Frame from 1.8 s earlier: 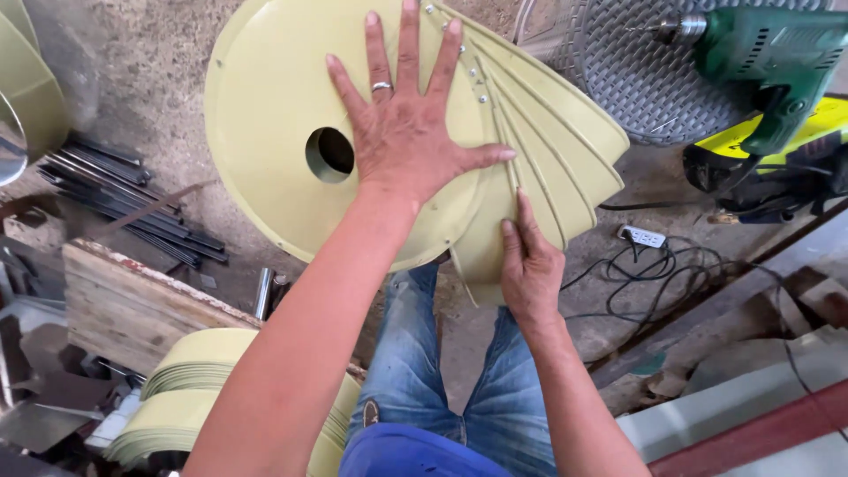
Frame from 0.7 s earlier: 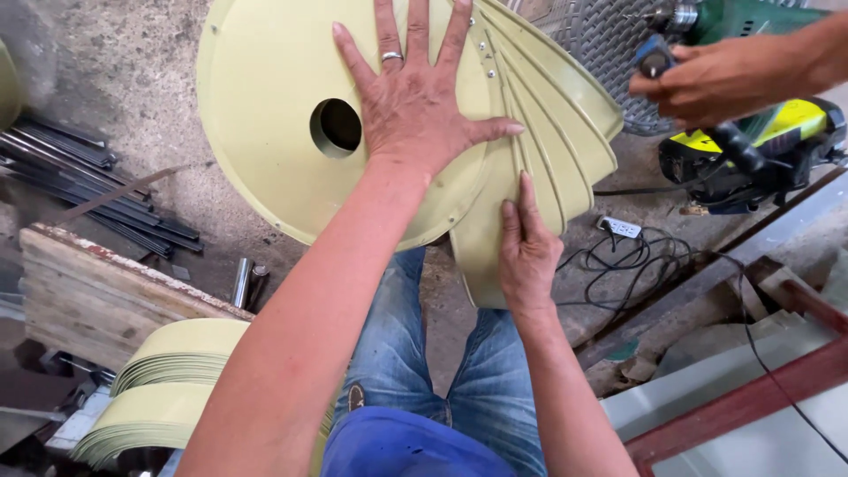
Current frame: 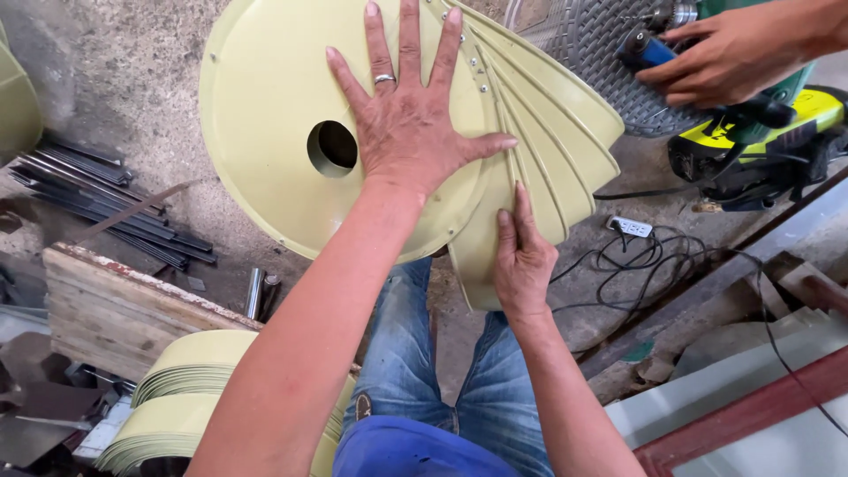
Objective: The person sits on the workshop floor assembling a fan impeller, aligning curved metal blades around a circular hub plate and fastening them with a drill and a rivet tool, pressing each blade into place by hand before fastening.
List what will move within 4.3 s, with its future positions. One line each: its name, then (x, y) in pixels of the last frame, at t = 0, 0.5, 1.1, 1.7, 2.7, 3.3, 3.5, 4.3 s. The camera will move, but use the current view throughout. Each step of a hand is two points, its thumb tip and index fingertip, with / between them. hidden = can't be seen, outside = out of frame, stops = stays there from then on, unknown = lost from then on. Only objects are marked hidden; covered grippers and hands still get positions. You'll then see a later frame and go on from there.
right hand: (502, 214)/(522, 184) (503, 212)/(523, 181) (499, 209)/(521, 176) (500, 208)/(520, 176) (530, 244)/(562, 214) (534, 243)/(545, 221) (534, 244)/(546, 221) (581, 224)/(612, 195)

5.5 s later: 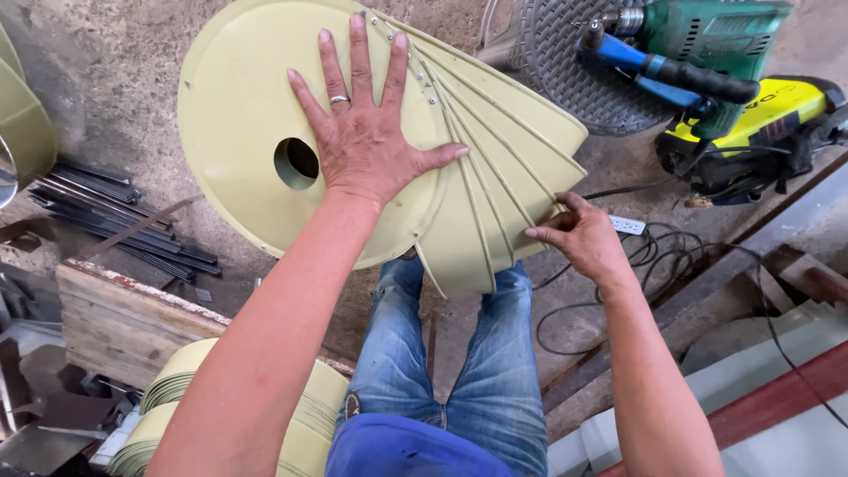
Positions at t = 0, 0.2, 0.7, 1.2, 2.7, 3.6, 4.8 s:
left hand: (467, 159)/(398, 38) (467, 158)/(398, 36) (468, 160)/(398, 37) (469, 158)/(398, 37) (408, 103)/(388, 40) stops
right hand: (529, 236)/(552, 199) (529, 236)/(550, 199) (534, 235)/(545, 204) (534, 236)/(550, 199) (458, 183)/(449, 137) (453, 227)/(440, 184) (443, 263)/(433, 218)

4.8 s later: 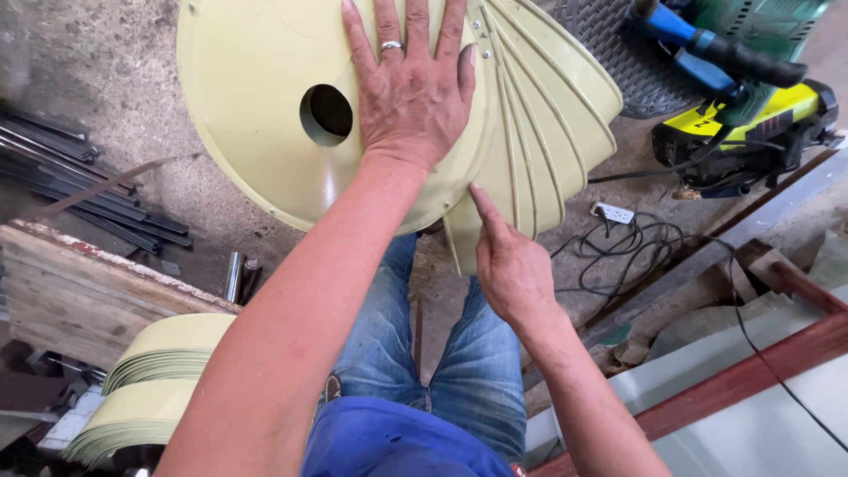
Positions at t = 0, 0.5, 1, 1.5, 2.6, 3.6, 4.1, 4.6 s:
green electric drill: (758, 20) (758, 20) (758, 20) (758, 20) (758, 20) outside (777, 1) outside
blue-handled rivet tool: (702, 48) (702, 48) (702, 48) (695, 47) (677, 47) (643, 17) stops
left hand: (468, 53)/outside (467, 49)/outside (485, 70)/outside (493, 147)/outside (494, 142)/outside (494, 142)/outside (494, 146)/outside (489, 146)/outside
right hand: (484, 234)/(478, 185) (471, 252)/(465, 202) (525, 225)/(528, 186) (745, 51)/(790, 29) (691, 88)/(718, 65) (779, 15)/outside (782, 50)/(820, 0) outside

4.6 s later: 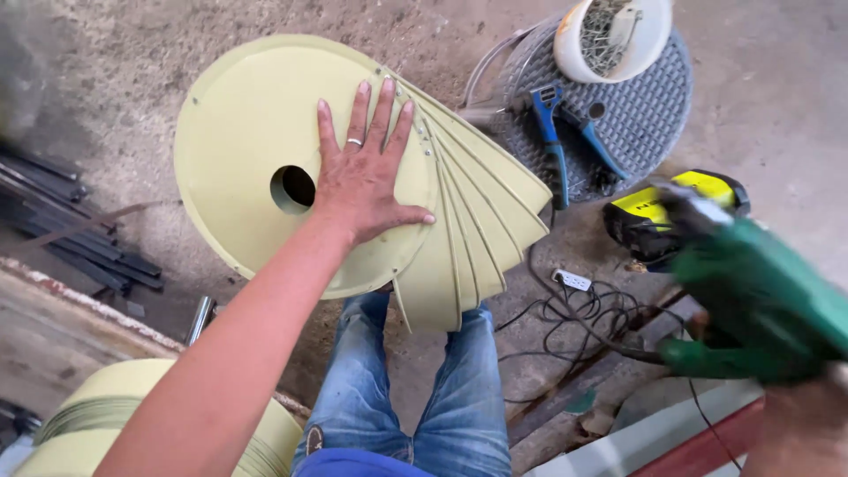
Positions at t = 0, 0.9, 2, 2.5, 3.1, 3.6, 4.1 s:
green electric drill: (762, 294) (511, 236) (520, 215) (491, 206) (494, 203) (493, 198) (484, 191)
right hand: (781, 325)/(773, 262) (519, 289)/(555, 211) (527, 270)/(561, 188) (494, 255)/(534, 181) (496, 252)/(540, 181) (501, 248)/(538, 172) (490, 239)/(526, 161)

